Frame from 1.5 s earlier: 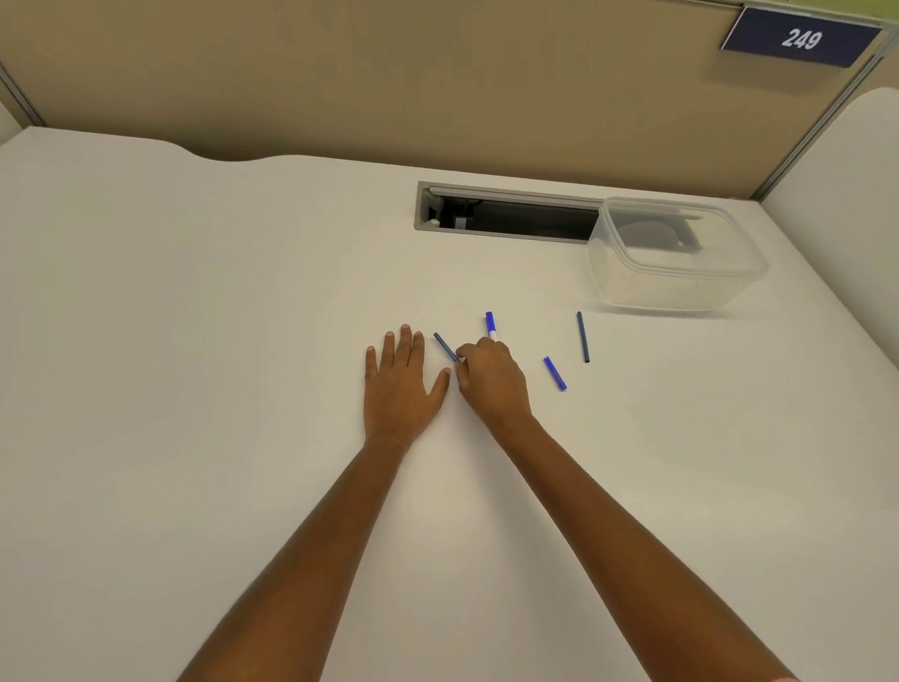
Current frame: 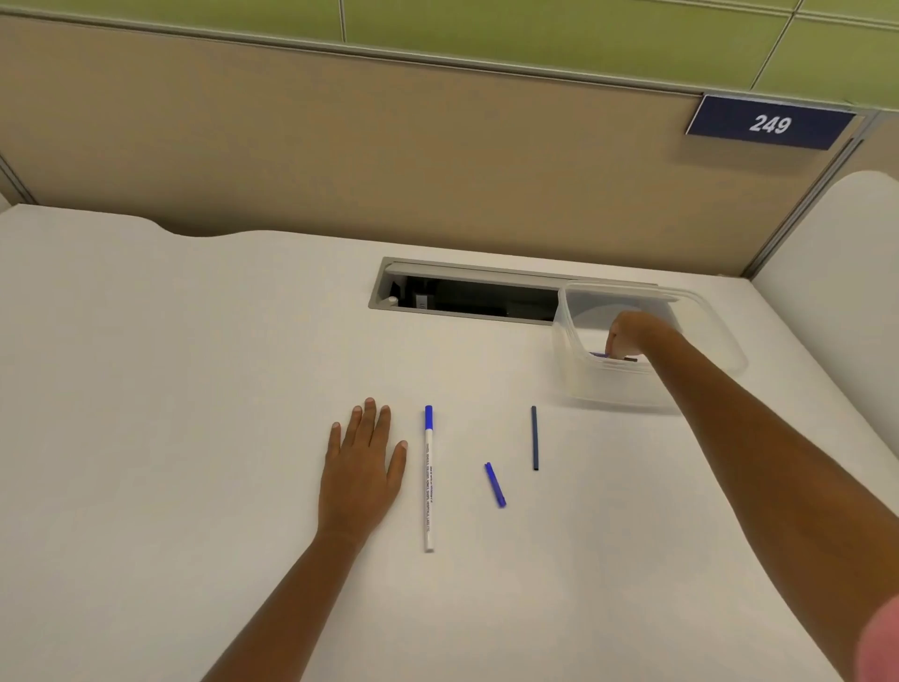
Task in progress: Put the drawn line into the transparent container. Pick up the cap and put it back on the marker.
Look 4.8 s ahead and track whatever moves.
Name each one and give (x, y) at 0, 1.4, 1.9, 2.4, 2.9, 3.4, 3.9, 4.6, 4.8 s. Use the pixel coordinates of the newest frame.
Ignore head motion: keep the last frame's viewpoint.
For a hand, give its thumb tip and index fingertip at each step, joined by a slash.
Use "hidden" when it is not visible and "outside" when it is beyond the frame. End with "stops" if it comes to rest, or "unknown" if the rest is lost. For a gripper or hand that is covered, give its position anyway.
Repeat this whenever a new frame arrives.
dark blue ink refill: (614, 356) (593, 372) stops
white marker with blue cap: (428, 478) (428, 478) (392, 464) (336, 451) (330, 458) (328, 463) (328, 465) (293, 475) (292, 474)
dark blue ink refill: (535, 437) (535, 437) (535, 437) (535, 437) (518, 428) (460, 425) (453, 431) hidden hidden
left hand: (401, 443)/(383, 411) (388, 472)/(380, 429) (390, 463)/(399, 477) (383, 431)/(386, 436) (373, 437)/(372, 452) (374, 443)/(372, 448) (375, 444)/(373, 447) (336, 459)/(360, 444) (336, 459)/(357, 442)
right hand: (616, 359)/(618, 352) (420, 497)/(443, 471) (427, 489)/(435, 459) (495, 444)/(489, 441) (537, 449)/(533, 446) (451, 433)/(444, 430) (440, 430)/(434, 428) (487, 466)/(474, 453) (507, 486)/(511, 479)

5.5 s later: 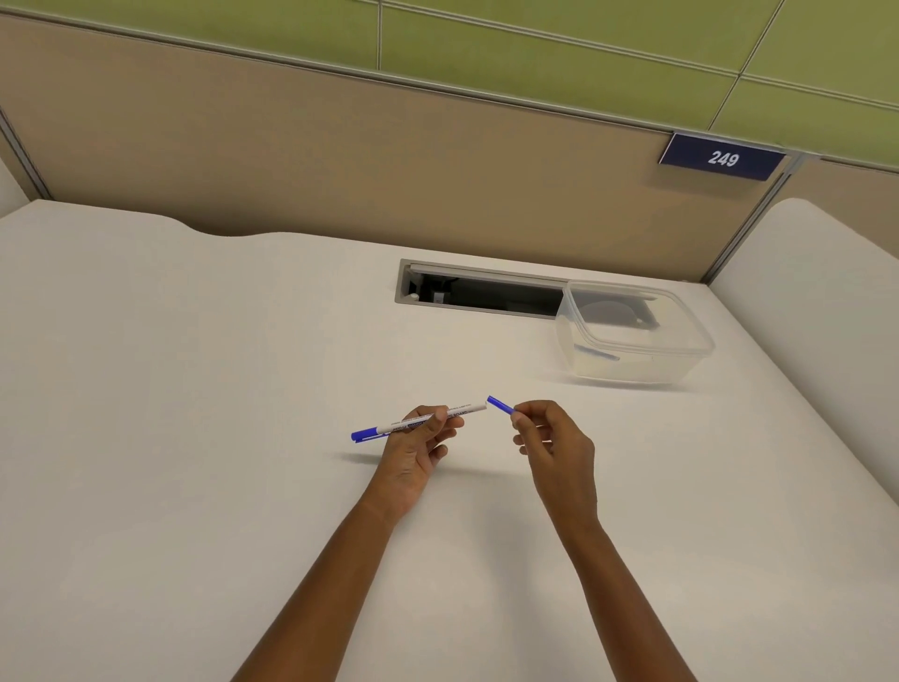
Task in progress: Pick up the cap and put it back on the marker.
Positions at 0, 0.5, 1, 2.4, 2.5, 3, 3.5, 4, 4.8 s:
small blue end cap: (503, 406) (505, 413) (508, 414) (513, 424) stops
left hand: (442, 412)/(445, 416) (440, 409)/(444, 413) (443, 412)/(445, 416) (456, 412)/(453, 420) (456, 413)/(453, 422) (456, 418)/(456, 419) stops
right hand: (518, 416)/(512, 416) (523, 417)/(515, 417) (523, 417)/(517, 412) (522, 421)/(514, 423) (523, 418)/(514, 425) (517, 426)/(510, 428) (519, 426)/(509, 440) (514, 424)/(507, 432) (513, 416)/(501, 436)

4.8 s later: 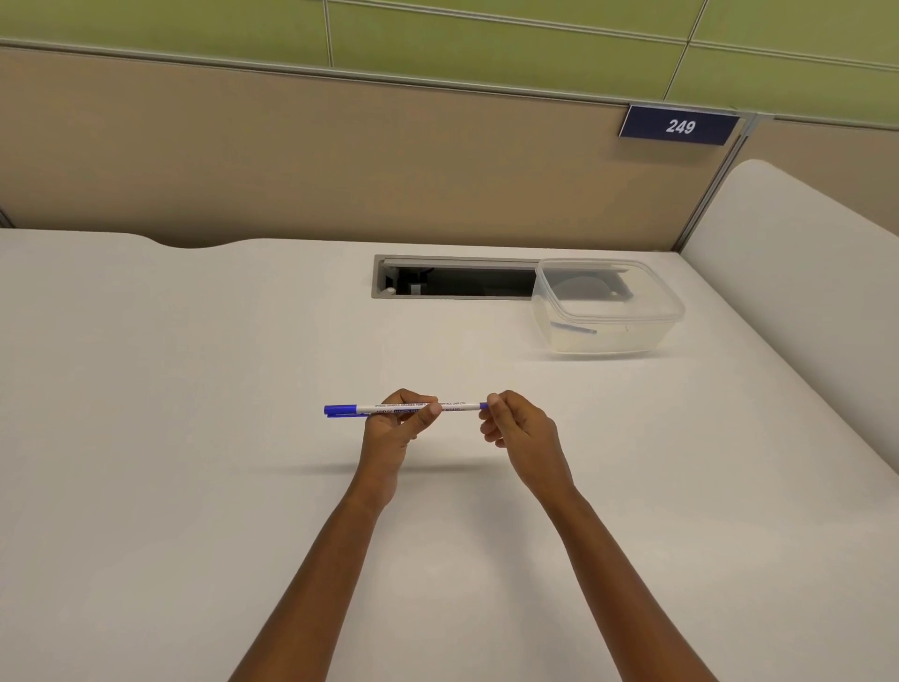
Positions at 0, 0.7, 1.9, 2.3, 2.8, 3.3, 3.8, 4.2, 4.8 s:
white marker with blue cap: (405, 408) (400, 407) (394, 397) (400, 398) (397, 396) (404, 393) stops
left hand: (437, 405)/(432, 410) (432, 404)/(429, 409) (424, 395)/(428, 389) (429, 393)/(434, 390) (426, 393)/(431, 389) (436, 390)/(442, 388) (434, 393)/(438, 391) (438, 388)/(444, 385) (431, 389)/(437, 387)
right hand: (490, 394)/(480, 414) (485, 403)/(479, 410) (484, 405)/(470, 423) (482, 408)/(491, 433) (477, 407)/(475, 423) (488, 394)/(478, 431) (486, 413)/(479, 429) (483, 397)/(484, 435) (478, 416)/(474, 426)

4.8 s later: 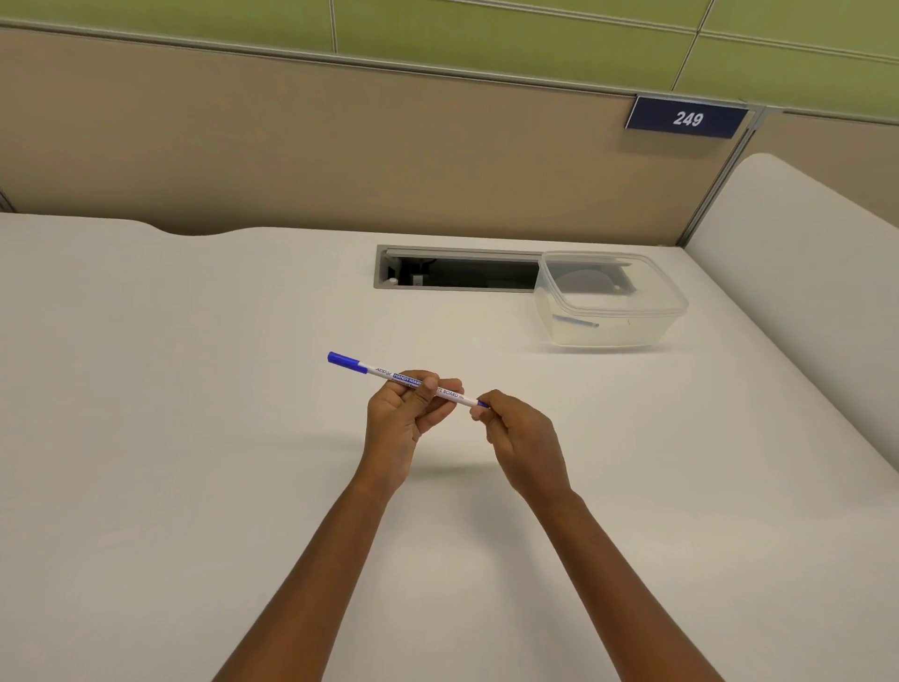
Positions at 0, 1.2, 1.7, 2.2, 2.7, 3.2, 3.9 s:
white marker with blue cap: (406, 381) (403, 384) (398, 381) (402, 385) (396, 389) (416, 377) (466, 391)
small blue end cap: (483, 405) hidden (480, 400) hidden hidden hidden (476, 441)
left hand: (432, 378)/(438, 377) (428, 379)/(436, 378) (427, 376)/(434, 376) (427, 379)/(436, 379) (424, 388)/(433, 388) (433, 384)/(454, 382) (417, 404)/(396, 373)
right hand: (479, 405)/(475, 416) (483, 399)/(475, 423) (487, 381)/(464, 413) (483, 399)/(477, 423) (462, 406)/(455, 411) (438, 402)/(423, 388) (466, 406)/(473, 405)

